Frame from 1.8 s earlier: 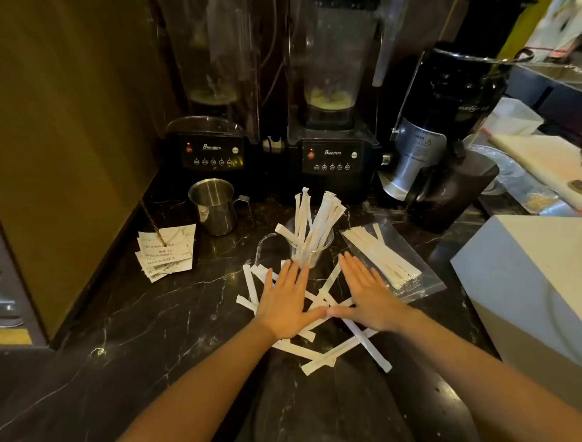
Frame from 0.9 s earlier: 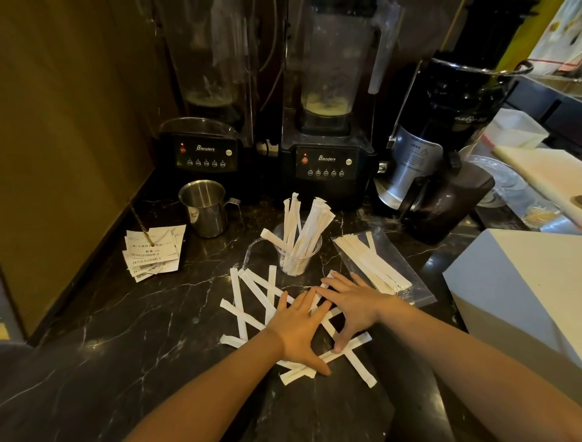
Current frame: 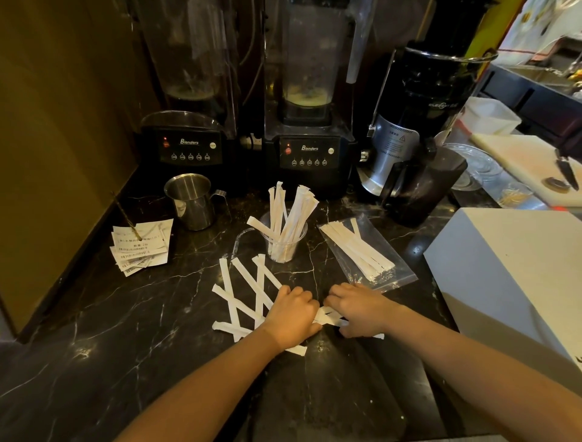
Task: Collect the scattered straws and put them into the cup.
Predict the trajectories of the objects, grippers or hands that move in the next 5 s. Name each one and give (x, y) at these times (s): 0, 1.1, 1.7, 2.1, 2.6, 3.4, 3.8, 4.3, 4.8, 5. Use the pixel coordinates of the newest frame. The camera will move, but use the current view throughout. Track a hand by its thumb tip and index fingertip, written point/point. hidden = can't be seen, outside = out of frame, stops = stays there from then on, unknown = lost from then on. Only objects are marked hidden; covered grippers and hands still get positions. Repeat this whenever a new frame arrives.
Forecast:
bunch of paper-wrapped straws: (326, 316) (330, 289) (292, 239) (232, 277) (207, 267) (181, 274) (176, 275) (189, 273) (192, 275) (197, 273)
bunch of paper-wrapped straws: (247, 301) (247, 301) (247, 301) (247, 301) (247, 301) (248, 297) (248, 292) (258, 284) (258, 283) (242, 269)
left hand: (320, 318)/(312, 303) (331, 291)/(323, 288) (235, 237)/(230, 207) (240, 245)/(253, 255) (218, 233)/(223, 250) (199, 244)/(199, 258) (194, 245)/(193, 260) (206, 245)/(205, 260) (208, 248)/(214, 257) (215, 246)/(221, 254)
right hand: (338, 326)/(324, 302) (333, 286)/(333, 282) (287, 252)/(283, 263) (224, 289)/(219, 307) (210, 284)/(206, 298) (224, 334)/(279, 284) (244, 298)/(276, 280) (270, 298)/(273, 285) (264, 289)/(267, 289) (248, 267)/(248, 269)

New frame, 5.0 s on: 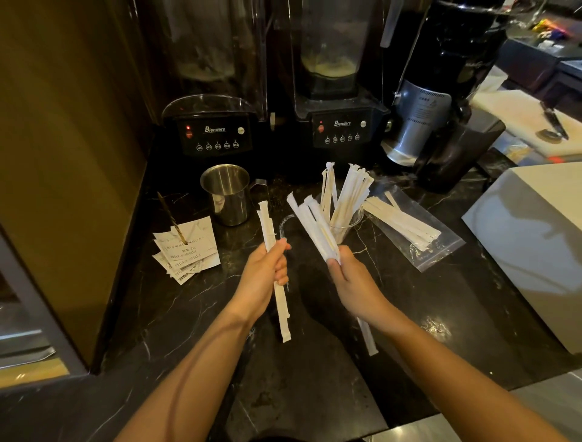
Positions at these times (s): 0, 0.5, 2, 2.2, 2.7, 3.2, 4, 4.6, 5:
bunch of paper-wrapped straws: (276, 271) (315, 237) (320, 250) (323, 240) (347, 149) (335, 183) (330, 201) stops
bunch of paper-wrapped straws: (335, 260) (327, 228) (327, 248) (330, 239) (356, 147) (342, 181) (334, 200) stops
left hand: (284, 239)/(291, 247) (334, 231)/(332, 213) (337, 242)/(340, 230) (343, 232)/(344, 220) (377, 125)/(377, 117) (355, 154)/(353, 142) (331, 165)/(328, 139) (331, 175)/(327, 157) (337, 179)/(326, 146)
right hand: (323, 256)/(322, 258) (314, 231)/(309, 210) (310, 265)/(321, 223) (314, 254)/(326, 217) (336, 158)/(343, 132) (329, 168)/(339, 143) (334, 183)/(327, 160) (329, 195)/(330, 162) (330, 195)/(335, 155)

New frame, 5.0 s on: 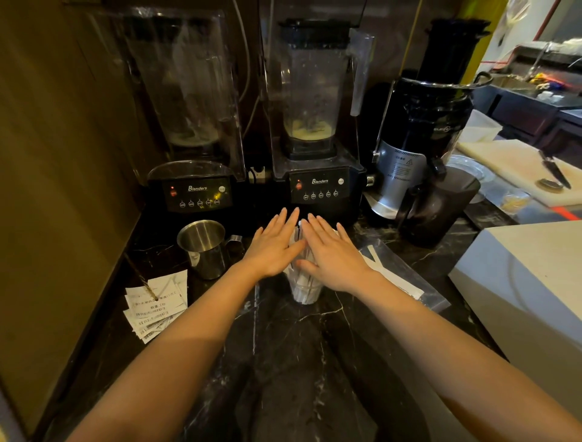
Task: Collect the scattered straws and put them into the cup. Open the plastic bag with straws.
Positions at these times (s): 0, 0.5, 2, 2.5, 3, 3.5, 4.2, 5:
clear plastic zip bag: (400, 276) (400, 276) (385, 276) (382, 282) (385, 280) (384, 296) (373, 315) (376, 315)
bundle of white wrapped straws: (392, 276) hidden (379, 277) (378, 282) (383, 292) hidden hidden (376, 321)
left hand: (304, 239)/(296, 207) (303, 247)/(275, 194) (421, 316)/(413, 300) (415, 307)/(405, 315) (398, 271)/(400, 289) (407, 259)/(407, 282) (385, 277)/(393, 301) (374, 292)/(373, 312)
right hand: (295, 255)/(302, 215) (310, 252)/(327, 202) (422, 300)/(434, 291) (421, 295)/(428, 291) (397, 264)/(404, 264) (380, 275)/(382, 282) (377, 292)/(382, 310) (385, 299)/(397, 315)

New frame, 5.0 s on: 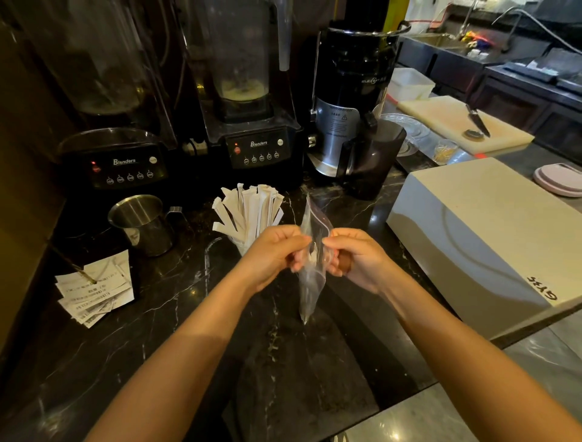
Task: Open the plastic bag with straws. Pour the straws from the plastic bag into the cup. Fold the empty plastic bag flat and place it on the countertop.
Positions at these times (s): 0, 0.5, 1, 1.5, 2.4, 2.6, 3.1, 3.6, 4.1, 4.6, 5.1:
clear plastic zip bag: (313, 260) (310, 255) (326, 236) (372, 214) (253, 161) (245, 143) (237, 156) (241, 152) (249, 115) (304, 89) (341, 173)
bundle of white wrapped straws: (312, 264) (309, 263) (324, 249) (364, 229) (253, 152) (245, 134) (242, 167) (254, 217) stops
left hand: (308, 239)/(305, 255) (273, 220)/(274, 242) (300, 200)/(300, 215) (359, 175)/(354, 172) (251, 121)/(265, 131) (247, 118)/(251, 111) (239, 143)/(240, 118) (228, 132)/(241, 119) (229, 82)/(240, 72) (275, 68)/(245, 43) (325, 194)/(327, 181)
right hand: (318, 242)/(328, 254) (351, 233)/(363, 252) (363, 225)/(372, 219) (382, 186)/(333, 219) (249, 134)/(237, 121) (236, 125)/(229, 105) (231, 142)/(227, 106) (250, 131)/(244, 101) (269, 112)/(270, 97) (349, 87)/(337, 80) (376, 160)/(372, 153)

